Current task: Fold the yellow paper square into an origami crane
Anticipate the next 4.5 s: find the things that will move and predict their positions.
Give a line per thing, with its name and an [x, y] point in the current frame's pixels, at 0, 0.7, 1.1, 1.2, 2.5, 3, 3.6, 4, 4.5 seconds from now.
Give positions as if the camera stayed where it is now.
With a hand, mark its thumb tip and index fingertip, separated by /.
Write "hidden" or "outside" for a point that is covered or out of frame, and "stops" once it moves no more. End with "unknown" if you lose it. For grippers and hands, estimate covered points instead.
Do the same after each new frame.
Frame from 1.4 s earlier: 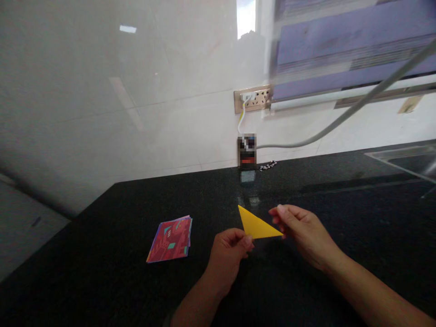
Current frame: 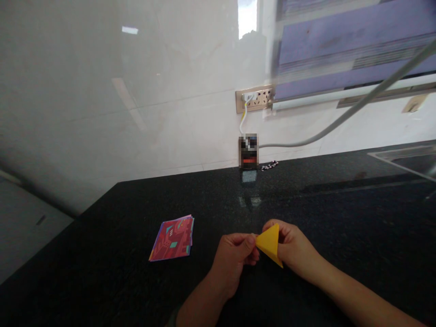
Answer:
yellow origami paper: [270, 243] [270, 248] [267, 244] [265, 242] [264, 236] [263, 238] [262, 241] [264, 243] [254, 229]
left hand: [255, 236]/[261, 246] [257, 237]/[266, 254] [253, 232]/[258, 245] [252, 231]/[256, 244] [267, 248]/[268, 258] [267, 249]/[264, 264] [257, 242]/[253, 256] [255, 238]/[257, 248] [256, 234]/[254, 235]
right hand: [261, 247]/[262, 240] [265, 247]/[261, 241] [261, 239]/[261, 227] [261, 231]/[261, 221] [263, 232]/[265, 241] [262, 232]/[262, 243] [261, 236]/[265, 248] [261, 237]/[265, 249] [254, 242]/[257, 246]

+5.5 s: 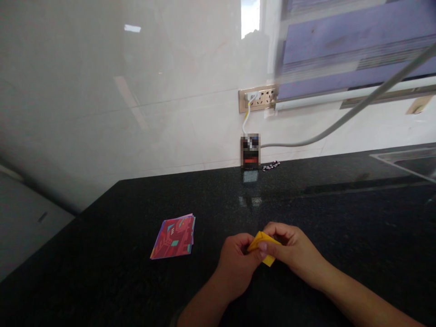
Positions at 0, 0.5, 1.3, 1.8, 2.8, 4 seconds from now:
yellow origami paper: [265, 246] [264, 249] [257, 239] [261, 242] [262, 248] [254, 236]
left hand: [267, 248]/[263, 255] [269, 251]/[263, 259] [257, 235]/[259, 240] [257, 235]/[264, 234] [257, 236]/[265, 236] [248, 229]/[254, 228]
right hand: [259, 244]/[263, 244] [261, 240]/[261, 240] [264, 233]/[264, 245] [265, 234]/[263, 229] [262, 239]/[260, 236] [263, 235]/[266, 233]

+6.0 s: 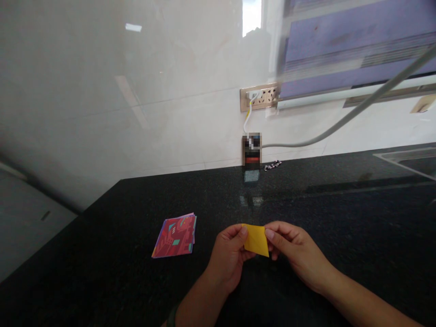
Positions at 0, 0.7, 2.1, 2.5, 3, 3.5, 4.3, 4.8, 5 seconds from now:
yellow origami paper: [255, 240] [258, 240] [256, 245] [256, 244] [258, 246] [259, 247] [251, 233] [252, 233] [254, 231]
left hand: [247, 228]/[254, 229] [252, 229]/[258, 229] [252, 230]/[256, 235] [252, 229]/[257, 232] [246, 225]/[255, 238] [254, 233]/[253, 243] [250, 230]/[254, 234] [252, 230]/[258, 236] [253, 230]/[261, 235]
right hand: [265, 231]/[260, 237] [265, 236]/[261, 238] [270, 236]/[260, 228] [257, 241]/[265, 248] [260, 243]/[268, 251] [259, 243]/[267, 255] [270, 240]/[263, 232] [269, 242]/[260, 241] [270, 235]/[262, 236]

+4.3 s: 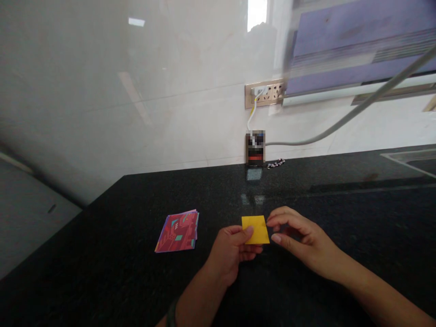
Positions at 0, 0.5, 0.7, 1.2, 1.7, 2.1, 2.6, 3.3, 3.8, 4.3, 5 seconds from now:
yellow origami paper: [255, 230] [256, 229] [258, 228] [261, 229] [261, 230] [266, 236] [270, 230] [265, 229] stops
left hand: [254, 227]/[257, 231] [256, 227]/[261, 233] [256, 227]/[265, 232] [264, 232]/[269, 235] [266, 235]/[269, 237] [272, 240]/[272, 244] [266, 236]/[270, 248] [261, 231]/[267, 240] [261, 230]/[268, 238] [263, 231]/[269, 240] [268, 235]/[268, 245]
right hand: [274, 237]/[267, 229] [273, 239]/[264, 238] [274, 233]/[266, 233] [273, 231]/[270, 235] [270, 231]/[271, 234] [265, 234]/[270, 241] [269, 226]/[273, 237] [268, 230]/[267, 237] [271, 225]/[276, 216] [271, 228]/[273, 236] [268, 228]/[271, 231]

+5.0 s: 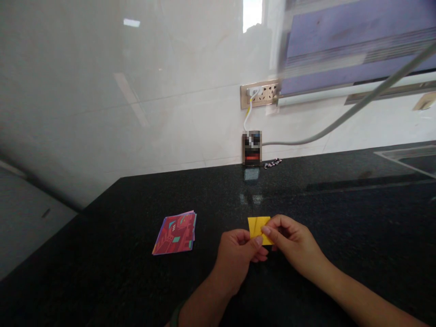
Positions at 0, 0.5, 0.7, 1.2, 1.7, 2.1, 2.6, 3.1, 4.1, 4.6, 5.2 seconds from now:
yellow origami paper: [260, 231] [261, 228] [262, 230] [270, 237] [257, 228] [255, 232] [258, 237] [255, 239] [256, 243] [256, 241] [258, 248]
left hand: [264, 235]/[264, 245] [265, 235]/[265, 244] [262, 235]/[265, 245] [270, 243]/[269, 252] [248, 222]/[255, 225] [248, 225]/[253, 228] [254, 228]/[259, 222] [248, 228]/[255, 226] [254, 230]/[258, 232] [253, 229]/[257, 234] [259, 233]/[258, 241]
right hand: [264, 228]/[267, 231] [262, 235]/[263, 241] [268, 222]/[268, 244] [266, 230]/[274, 240] [270, 240]/[255, 231] [271, 235]/[264, 218] [264, 233]/[265, 233] [271, 242]/[255, 237] [263, 238]/[260, 234] [262, 237]/[264, 245] [261, 239]/[266, 251]

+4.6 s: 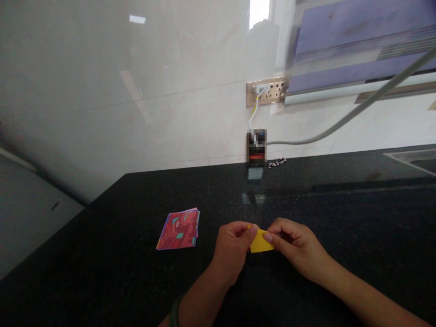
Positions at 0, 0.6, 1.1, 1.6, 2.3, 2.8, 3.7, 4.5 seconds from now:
yellow origami paper: [261, 240] [263, 246] [271, 247] [261, 226] [266, 223] [266, 228] [265, 241] [265, 255]
left hand: [258, 227]/[262, 232] [264, 232]/[263, 240] [269, 238]/[271, 235] [256, 224]/[266, 226] [266, 232]/[275, 224] [264, 232]/[272, 227] [260, 229]/[264, 232] [264, 240]/[267, 241]
right hand: [267, 236]/[269, 243] [267, 238]/[271, 250] [271, 232]/[272, 242] [275, 242]/[261, 238] [273, 230]/[271, 236] [272, 233]/[269, 215] [260, 242]/[266, 250] [265, 231]/[264, 237]

